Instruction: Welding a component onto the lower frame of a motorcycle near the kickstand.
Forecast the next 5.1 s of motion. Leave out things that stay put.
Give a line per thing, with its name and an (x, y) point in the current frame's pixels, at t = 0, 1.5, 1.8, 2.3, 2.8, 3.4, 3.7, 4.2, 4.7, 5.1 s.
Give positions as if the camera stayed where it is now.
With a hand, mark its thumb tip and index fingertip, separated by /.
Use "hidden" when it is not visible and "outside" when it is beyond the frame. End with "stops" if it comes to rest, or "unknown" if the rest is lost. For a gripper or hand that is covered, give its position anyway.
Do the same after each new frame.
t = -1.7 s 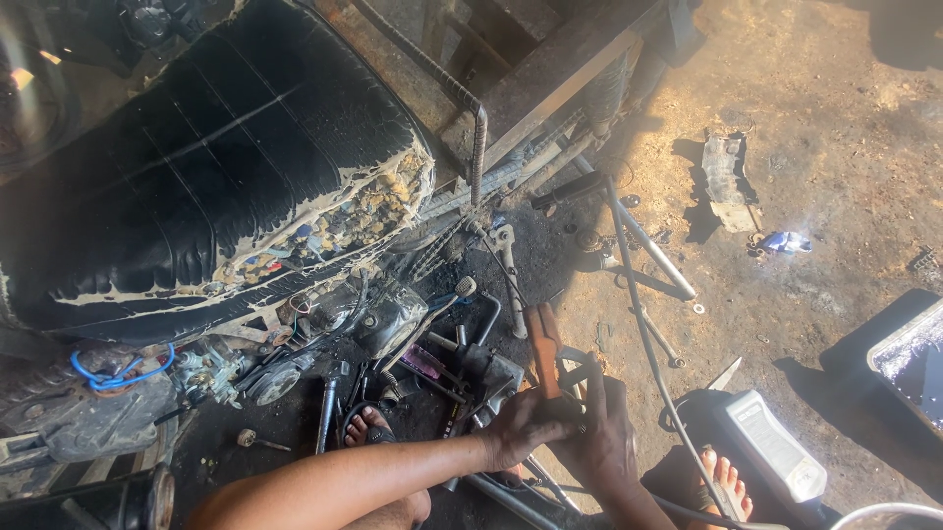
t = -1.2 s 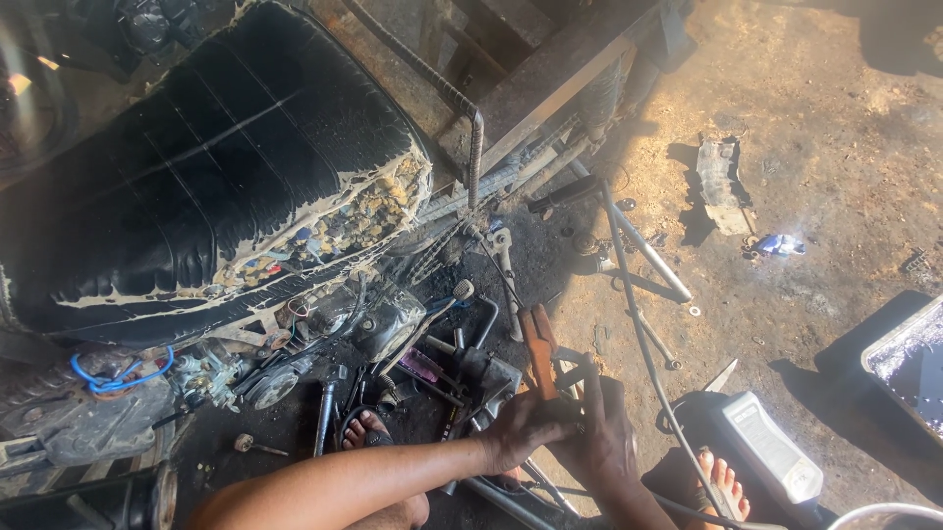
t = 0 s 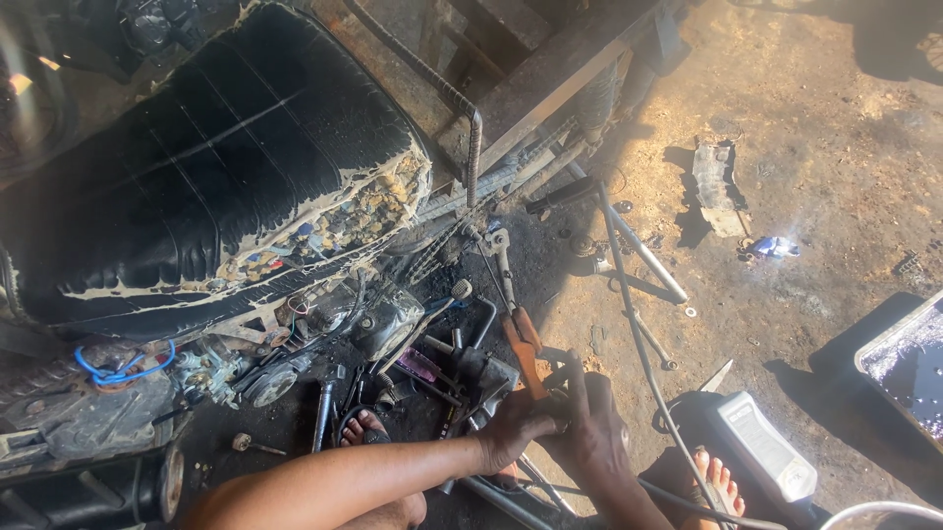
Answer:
left hand: (562, 422)/(573, 413) (559, 423)/(571, 410) (563, 425)/(571, 411) (558, 421)/(566, 405) (557, 422)/(567, 409) (559, 422)/(569, 412) (548, 421)/(537, 389) (559, 436)/(567, 418) (553, 432)/(561, 411) (549, 429)/(555, 408)
right hand: (536, 431)/(575, 348) (528, 432)/(578, 357) (531, 433)/(580, 357) (532, 431)/(579, 355) (531, 430)/(583, 356) (531, 431)/(582, 351) (527, 426)/(587, 362) (528, 435)/(586, 372) (525, 433)/(578, 367) (526, 431)/(578, 365)

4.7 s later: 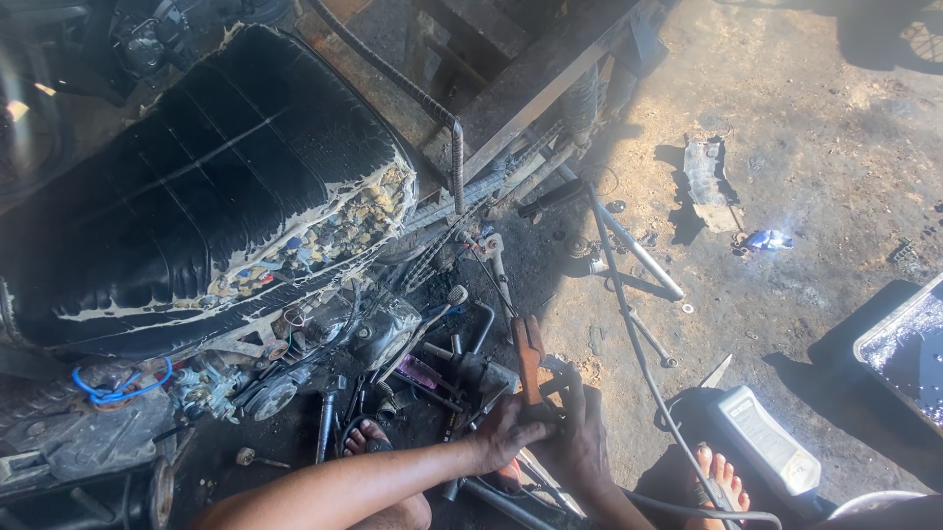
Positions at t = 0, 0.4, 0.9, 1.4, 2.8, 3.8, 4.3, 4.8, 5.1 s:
left hand: (549, 431)/(557, 410) (545, 428)/(551, 408) (542, 425)/(551, 406) (541, 424)/(550, 404) (539, 420)/(549, 393) (537, 425)/(543, 396) (532, 420)/(545, 399) stops

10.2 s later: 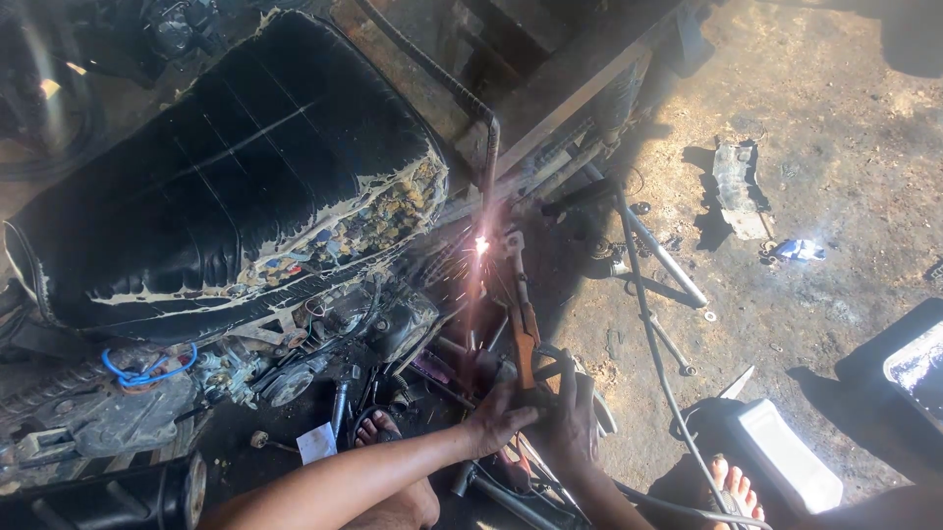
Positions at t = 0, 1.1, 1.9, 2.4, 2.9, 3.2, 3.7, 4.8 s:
orange welding electrode holder with rod: (526, 347) (524, 345) (526, 347) (521, 345) (521, 346) (523, 349) (556, 354) (591, 329)
left hand: (538, 413)/(552, 394) (533, 410)/(547, 389) (536, 413)/(542, 391) (537, 412)/(542, 389) (535, 410)/(542, 387) (533, 410)/(543, 390) (564, 422)/(570, 408) (582, 382)/(567, 369)
right hand: (516, 413)/(565, 353) (520, 411)/(565, 351) (517, 416)/(565, 353) (516, 414)/(567, 353) (514, 409)/(560, 350) (515, 403)/(537, 356) (536, 427)/(602, 369) (599, 385)/(626, 347)

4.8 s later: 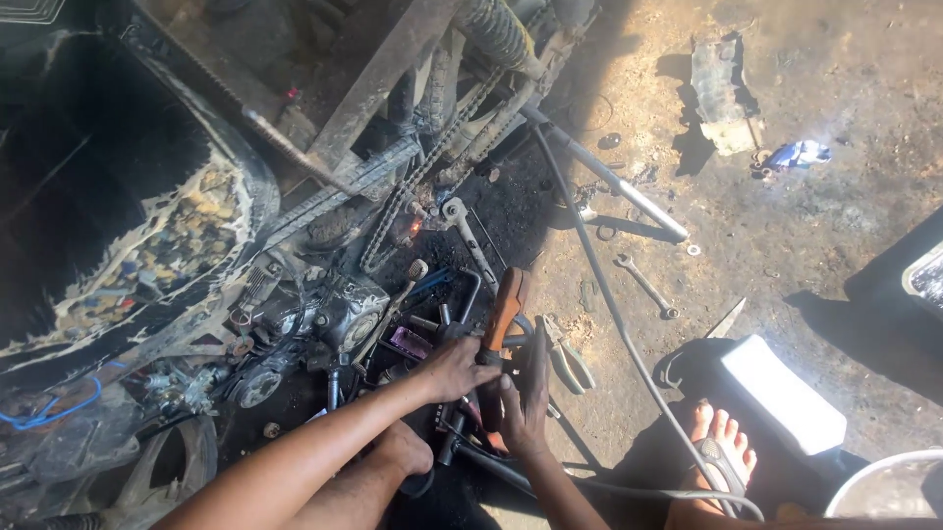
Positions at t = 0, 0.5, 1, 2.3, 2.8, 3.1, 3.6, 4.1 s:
orange welding electrode holder with rod: (504, 315) (508, 315) (523, 322) hidden hidden hidden (526, 364) (501, 314)
thin metal chipping tool: hidden hidden hidden outside outside outside outside (377, 294)
left hand: (499, 373)/(491, 357) (494, 379)/(488, 357) (486, 389)/(477, 373) outside outside outside (230, 516)/(224, 505) (367, 301)/(363, 287)
right hand: (500, 382)/(541, 331) (507, 340)/(535, 318) (488, 340)/(530, 319) unknown

